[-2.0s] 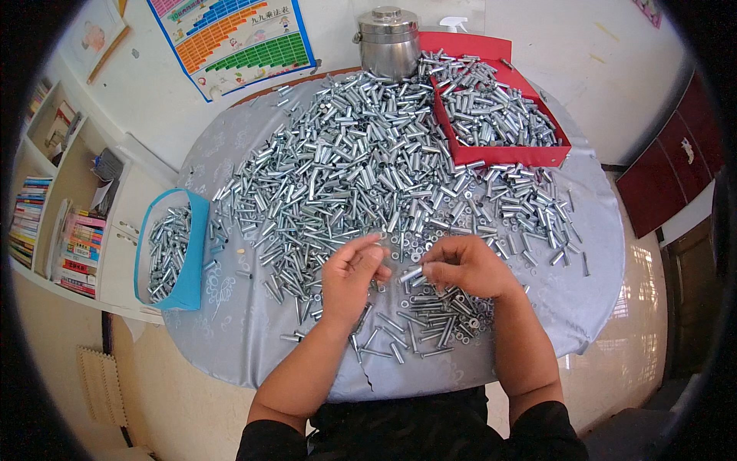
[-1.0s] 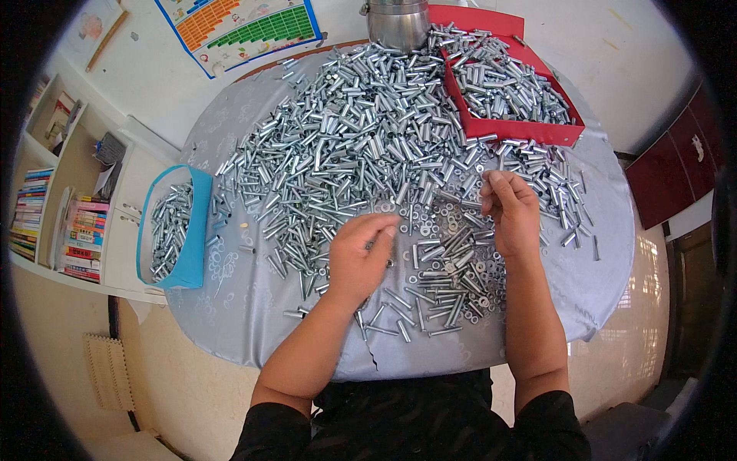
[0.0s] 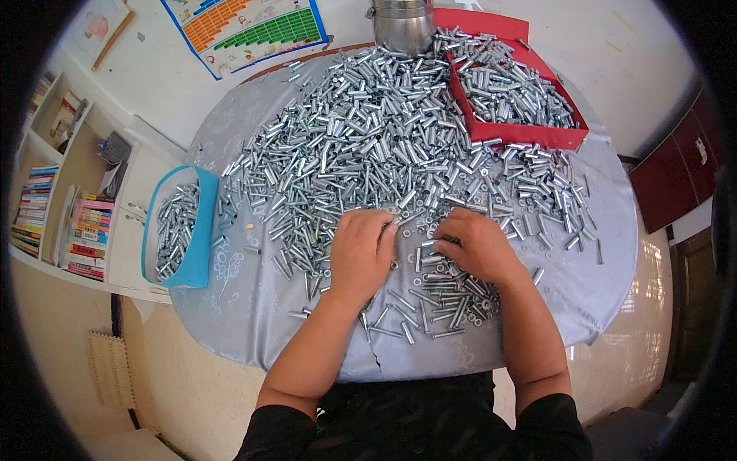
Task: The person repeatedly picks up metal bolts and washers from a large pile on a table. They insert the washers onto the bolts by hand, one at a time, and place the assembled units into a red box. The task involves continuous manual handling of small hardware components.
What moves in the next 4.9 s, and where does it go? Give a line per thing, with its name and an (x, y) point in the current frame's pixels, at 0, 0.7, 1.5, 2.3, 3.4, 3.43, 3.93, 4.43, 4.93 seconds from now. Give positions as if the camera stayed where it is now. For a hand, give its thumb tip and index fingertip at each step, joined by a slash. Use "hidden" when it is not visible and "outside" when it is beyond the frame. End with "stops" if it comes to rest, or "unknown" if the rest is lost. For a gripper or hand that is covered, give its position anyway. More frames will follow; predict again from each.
silver bolt: (407, 219) (411, 219) (412, 230) (419, 230) (392, 217) (394, 217) (412, 224) (414, 226) (392, 212)
silver metal sleeve: hidden (432, 219) (429, 223) (428, 225) (393, 216) (395, 216) (411, 225) (412, 226) (391, 212)
left hand: (392, 228)/(388, 220) (402, 240)/(402, 229) (405, 242)/(409, 231) (406, 243)/(410, 232) (384, 224)/(389, 213) (385, 225)/(390, 213) (399, 235)/(404, 221) (401, 236)/(406, 222) (381, 223)/(387, 211)
right hand: (440, 245)/(442, 234) (442, 227)/(429, 213) (439, 235)/(426, 214) (439, 226)/(436, 215) (436, 238)/(436, 228) (436, 238)/(437, 228) (444, 221)/(445, 219) (433, 232)/(439, 227) (433, 231)/(431, 219)

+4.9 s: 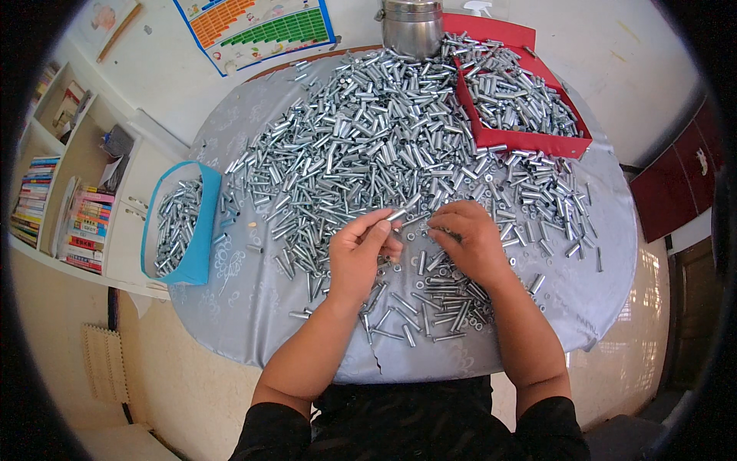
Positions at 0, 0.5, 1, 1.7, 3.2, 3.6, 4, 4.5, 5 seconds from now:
silver bolt: (397, 214) (399, 215) (416, 225) (417, 229) (420, 230) stops
silver metal sleeve: (396, 214) (398, 216) (414, 225) hidden (419, 230) stops
left hand: (386, 225)/(392, 213) (386, 226)/(392, 213) (401, 235)/(406, 222) unknown
right hand: (436, 235)/(435, 223) (427, 240)/(427, 232) (438, 223)/(441, 220) (433, 235)/(433, 226) (435, 235)/(435, 224) (439, 235)/(442, 240) (441, 239)/(442, 232) stops

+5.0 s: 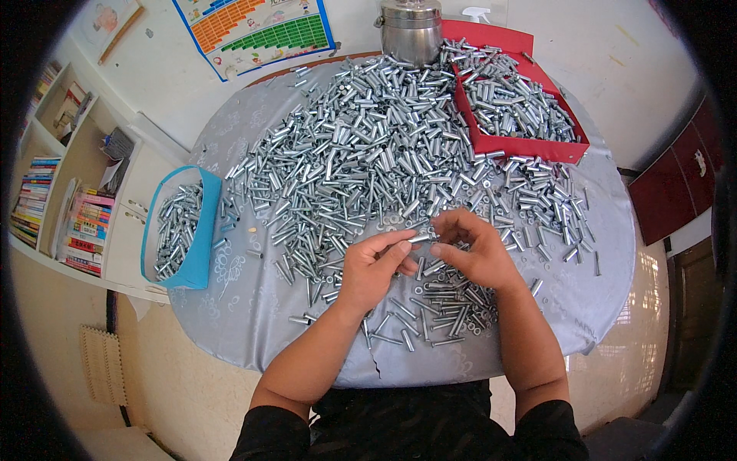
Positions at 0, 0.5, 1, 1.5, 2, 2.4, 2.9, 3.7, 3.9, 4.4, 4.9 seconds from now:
silver bolt: hidden hidden hidden hidden hidden hidden (402, 244) (405, 226) (415, 233) (414, 236) (420, 239)
silver metal sleeve: hidden hidden hidden hidden hidden hidden hidden hidden (445, 229) (433, 234) (423, 237)
left hand: (405, 245)/(413, 234) (406, 245)/(414, 234) (390, 236)/(395, 225) (380, 232)/(387, 222) (378, 230)/(379, 220) (407, 251)/(408, 239) (399, 252)/(396, 243) (390, 238)/(388, 229) (396, 241)/(396, 233) (397, 242)/(397, 235) (407, 251)/(409, 235)
right hand: (437, 238)/(439, 237) (435, 245)/(434, 236) (439, 249)/(438, 249) (499, 190)/(484, 177) (498, 191)/(485, 193) (501, 191)/(488, 192) (495, 192)/(482, 195) (442, 252)/(440, 239) (447, 237)/(444, 224) (442, 242)/(438, 229) (439, 241)/(438, 229)

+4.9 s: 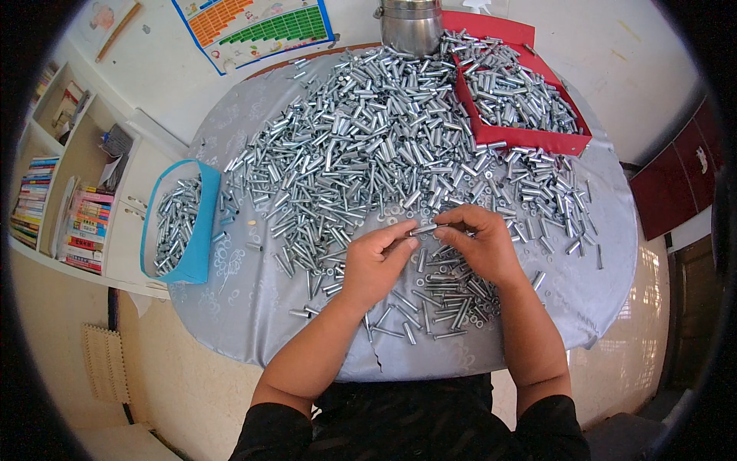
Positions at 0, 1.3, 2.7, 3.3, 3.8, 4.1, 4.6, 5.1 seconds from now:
silver bolt: (421, 230) (413, 221) (410, 219) (414, 222) (416, 224) (399, 211) (399, 211) (408, 217)
silver metal sleeve: (425, 228) (411, 221) (410, 219) (413, 222) (415, 224) (397, 211) (398, 211) (407, 217)
left hand: (409, 242)/(411, 226) (401, 231)/(402, 218) (399, 230)/(400, 217) (402, 232)/(403, 220) (403, 234)/(405, 221) (389, 223)/(392, 211) (388, 222)/(389, 211) (395, 229)/(396, 217)
right hand: (441, 233)/(440, 220) (445, 223)/(447, 218) (442, 218)/(444, 214) (437, 226)/(439, 220) (437, 225)/(437, 218) (430, 232)/(431, 224) (419, 244)/(422, 232) (438, 223)/(434, 212)

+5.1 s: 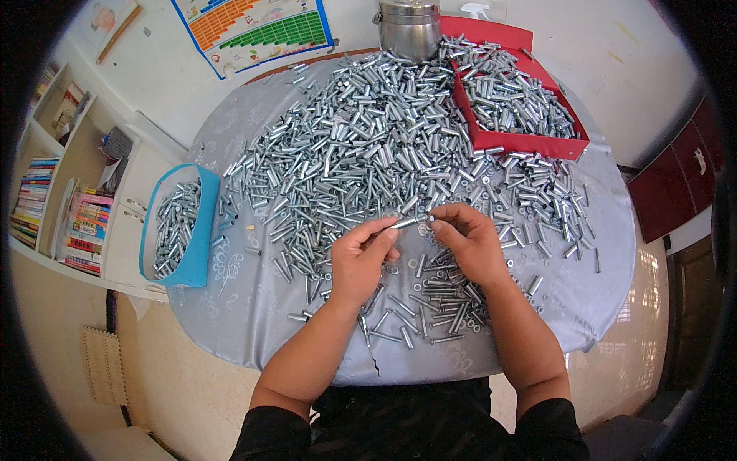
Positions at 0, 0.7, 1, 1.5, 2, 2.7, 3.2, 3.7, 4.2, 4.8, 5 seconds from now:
silver bolt: (405, 222) (414, 231) (414, 230) (416, 231) (417, 231) (414, 231) (417, 233) (417, 232) hidden hidden hidden
silver metal sleeve: (404, 222) (414, 231) (413, 230) (415, 231) (416, 231) (414, 231) (417, 233) (417, 232) hidden hidden hidden
left hand: (393, 235)/(394, 222) (400, 240)/(403, 228) (400, 239)/(402, 226) (402, 240)/(404, 228) (402, 240)/(405, 228) (401, 240)/(404, 228) (404, 244)/(407, 231) (401, 242)/(404, 231) (387, 233)/(392, 227) (382, 229)/(388, 222) (402, 242)/(405, 231)
right hand: (435, 228)/(431, 218) (435, 235)/(435, 231) (434, 228)/(434, 232) (440, 225)/(441, 232) (436, 233)/(437, 234) (434, 236)/(434, 232) (434, 234)/(434, 235) (430, 232)/(430, 230) (491, 185)/(493, 155) (480, 194)/(469, 197) (479, 195)/(468, 198)

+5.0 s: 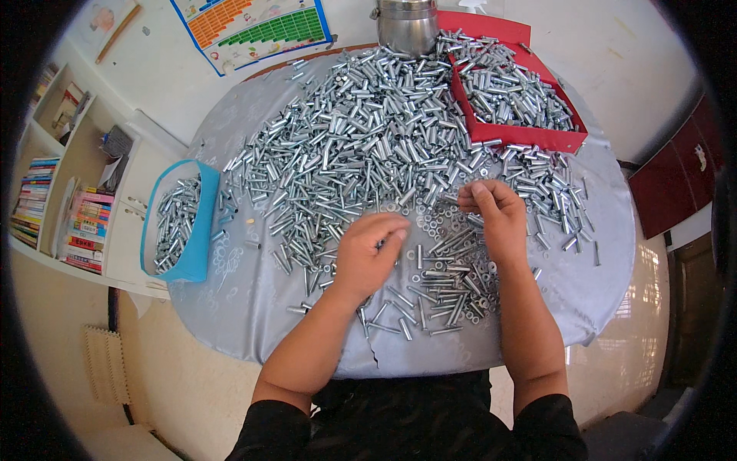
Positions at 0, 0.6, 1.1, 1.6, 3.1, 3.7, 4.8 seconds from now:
silver sleeve anchor bolt: hidden (431, 256) (405, 230) (376, 202) (417, 222) (392, 205) (421, 219)
left hand: (400, 234)/(403, 223) (426, 263)/(426, 251) (430, 258)/(431, 250) (380, 219)/(383, 195) (404, 231)/(410, 214) (375, 216)/(382, 204) (403, 228)/(411, 214)
right hand: (476, 186)/(466, 190) (472, 188)/(464, 194) (470, 189)/(461, 195) (438, 228)/(441, 220) (434, 223)/(433, 215) (420, 259)/(419, 250) (444, 212)/(439, 207)

